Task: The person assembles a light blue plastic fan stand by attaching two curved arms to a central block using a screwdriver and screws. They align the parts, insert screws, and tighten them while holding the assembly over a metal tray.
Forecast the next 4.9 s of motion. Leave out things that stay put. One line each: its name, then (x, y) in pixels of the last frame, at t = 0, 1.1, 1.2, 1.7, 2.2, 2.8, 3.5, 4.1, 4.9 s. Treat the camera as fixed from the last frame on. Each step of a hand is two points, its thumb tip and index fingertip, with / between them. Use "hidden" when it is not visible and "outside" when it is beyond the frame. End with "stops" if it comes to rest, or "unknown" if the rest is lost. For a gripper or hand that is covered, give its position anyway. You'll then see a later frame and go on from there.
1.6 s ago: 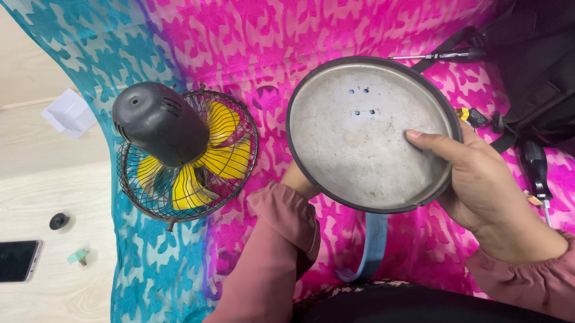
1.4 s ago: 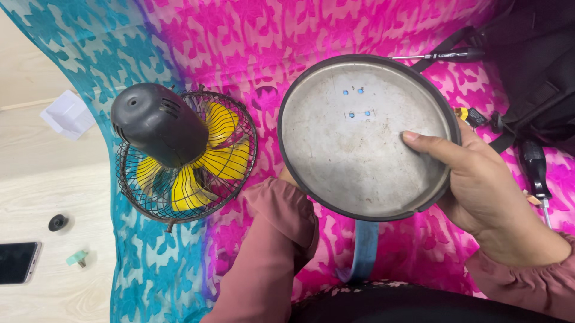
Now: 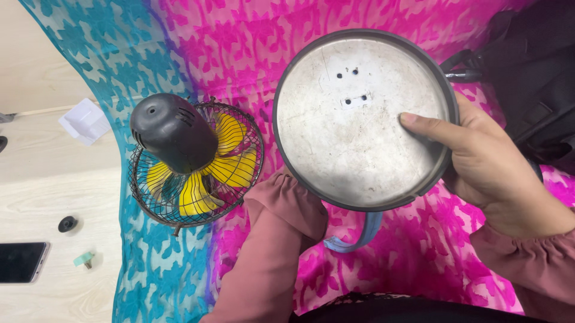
round metal tray with black rim: hidden hidden hidden (369, 145) (364, 134) (359, 133) (409, 86) (352, 152) (351, 156)
light blue plastic fan stand with curved arms: (370, 228) (285, 33) (292, 36) (337, 96) (432, 225) (423, 226) (311, 109) (273, 129) (314, 109)
left hand: (315, 120)/(331, 112) (321, 146)/(333, 142) (320, 161)/(330, 158) (357, 153)/(369, 145) (275, 97)/(346, 87) (332, 93)/(354, 88) (287, 74)/(310, 63) (242, 109)/(277, 91) (299, 64)/(313, 79)
right hand: (410, 119)/(401, 96) (424, 93)/(420, 61) (429, 93)/(425, 59) (424, 116)/(415, 106) (426, 111)/(422, 102) (433, 106)/(428, 92) (469, 76)/(449, 76) (382, 145)/(385, 143) (381, 141)/(385, 132)

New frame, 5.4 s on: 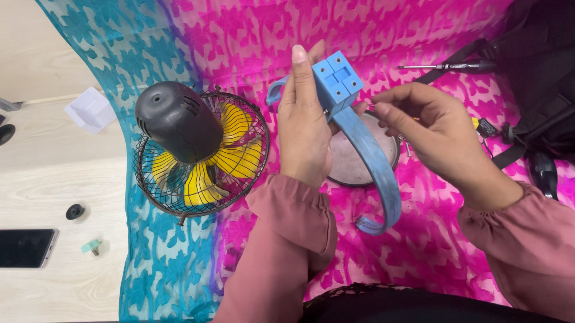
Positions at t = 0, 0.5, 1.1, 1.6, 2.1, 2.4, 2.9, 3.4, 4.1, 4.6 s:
round metal tray with black rim: (358, 154) (358, 154) (358, 154) (358, 154) (362, 149) (378, 140) (409, 106) (353, 122) (346, 119) (344, 120)
light blue plastic fan stand with curved arms: (336, 86) (336, 71) (366, 66) (327, 44) (340, 111) (344, 129) (338, 114) (315, 203) (321, 207) (316, 207)
left hand: (290, 59)/(323, 52) (292, 32)/(301, 57) (316, 46)/(315, 47) (290, 8)/(305, 29) (365, 128)/(334, 103) (358, 153)/(328, 117) (353, 133)/(339, 105) (280, 61)/(327, 70) (293, 110)/(317, 106) (296, 109)/(319, 100)
right hand: (386, 110)/(378, 103) (426, 93)/(423, 89) (363, 88)/(381, 80) (389, 100)/(396, 95) (394, 150)/(401, 139) (419, 147)/(419, 141) (445, 134)/(442, 126) (395, 134)/(403, 128) (373, 137)/(384, 123) (372, 138)/(385, 119)

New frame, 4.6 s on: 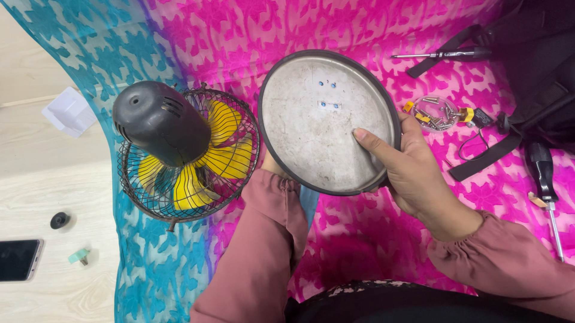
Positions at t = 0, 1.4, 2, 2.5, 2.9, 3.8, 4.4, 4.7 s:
round metal tray with black rim: (329, 122) (333, 129) (332, 133) (341, 131) (364, 142) (379, 133) (356, 147) (345, 146)
light blue plastic fan stand with curved arms: (309, 203) (320, 219) (321, 223) (324, 214) (324, 124) (323, 113) (336, 59) (296, 52)
left hand: (286, 102)/(309, 92) (300, 141)/(315, 135) (301, 156)/(312, 151) (321, 128)/(333, 121) (343, 129)/(330, 123) (345, 125)/(310, 96) (373, 76)/(325, 35) (322, 46)/(289, 36)
right hand: (364, 133)/(377, 111) (369, 139)/(373, 119) (371, 142)/(380, 127) (373, 152)/(377, 133) (380, 166)/(372, 167) (396, 153)/(387, 160) (373, 159)/(376, 159) (396, 147)/(402, 146)

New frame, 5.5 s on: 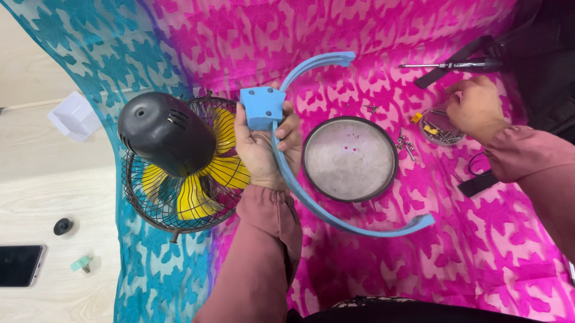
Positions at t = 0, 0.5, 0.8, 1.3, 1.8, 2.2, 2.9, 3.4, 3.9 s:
light blue plastic fan stand with curved arms: (263, 108) (288, 132) (293, 125) (291, 118) (313, 131) (297, 114) (281, 96) (298, 123) (299, 131)
black-handled screwdriver: (454, 66) (454, 66) (449, 70) (457, 66) (427, 112) (433, 139) (408, 151) (394, 172) (379, 184)
left hand: (236, 105)/(273, 87) (267, 126)/(306, 114) (270, 120)/(310, 110) (264, 114)/(306, 102) (280, 114)/(326, 129) (288, 115)/(305, 110) (285, 98)/(279, 80) (305, 124)/(300, 112) (294, 125)/(297, 118)
right hand: (454, 99)/(451, 94) (479, 78)/(490, 51) (470, 86)/(482, 68) (464, 90)/(495, 78) (457, 115)/(437, 132) (459, 153)/(431, 151) (438, 164)/(414, 145) (414, 185)/(396, 158) (409, 184)/(387, 176)

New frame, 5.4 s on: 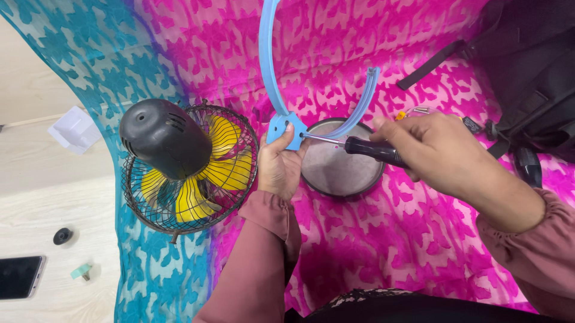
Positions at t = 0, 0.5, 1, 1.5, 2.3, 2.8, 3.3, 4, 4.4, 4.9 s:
light blue plastic fan stand with curved arms: (287, 131) (295, 149) (298, 155) (299, 157) (294, 155) stops
black-handled screwdriver: (358, 146) (360, 170) (358, 172) (359, 163) (356, 170) (357, 159) (355, 157) (353, 164) (355, 158) (354, 158)
left hand: (288, 127)/(284, 118) (308, 156)/(289, 142) (302, 150)/(292, 141) (299, 151)/(287, 143) (298, 151)/(287, 144) (297, 151)/(289, 145) (296, 151)/(287, 147) stops
right hand: (384, 129)/(382, 144) (382, 173)/(371, 175) (369, 183)/(355, 172) (386, 139)/(362, 156) (381, 160)/(360, 176) (399, 134)/(368, 143) (374, 173)/(370, 153) (369, 180)/(366, 165) (390, 132)/(368, 161) (362, 165)/(361, 142)

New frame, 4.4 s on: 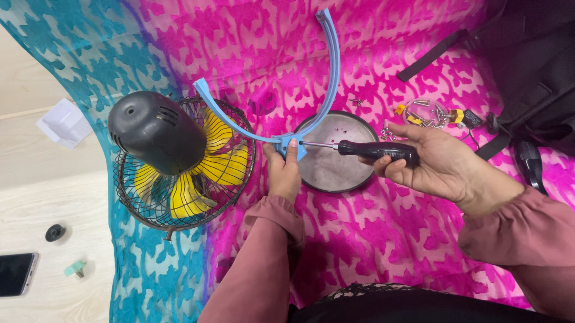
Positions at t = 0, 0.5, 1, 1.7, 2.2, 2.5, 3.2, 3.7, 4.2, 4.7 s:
light blue plastic fan stand with curved arms: (289, 146) (290, 146) (289, 146) (288, 147) (288, 147) (289, 147) (283, 145) (267, 117) (288, 126) (304, 129)
black-handled screwdriver: (354, 148) (352, 149) (355, 151) (356, 145) (356, 146) (354, 159) (347, 161) (386, 120) (344, 142) (345, 159)
left hand: (292, 141)/(282, 139) (292, 141)/(283, 139) (293, 142)/(282, 140) (293, 143)/(281, 138) (290, 141)/(279, 133) (292, 143)/(279, 137) (280, 137)/(273, 131) (240, 108)/(265, 109) (282, 126)/(301, 116) (292, 127)/(308, 121)
right hand: (390, 121)/(367, 152) (360, 155)/(360, 132) (384, 140)/(374, 154) (395, 131)/(391, 120) (377, 158)/(369, 133) (378, 150)/(366, 157) (369, 181)/(357, 149) (408, 141)/(396, 123) (348, 150)/(348, 130) (325, 119)/(320, 121)

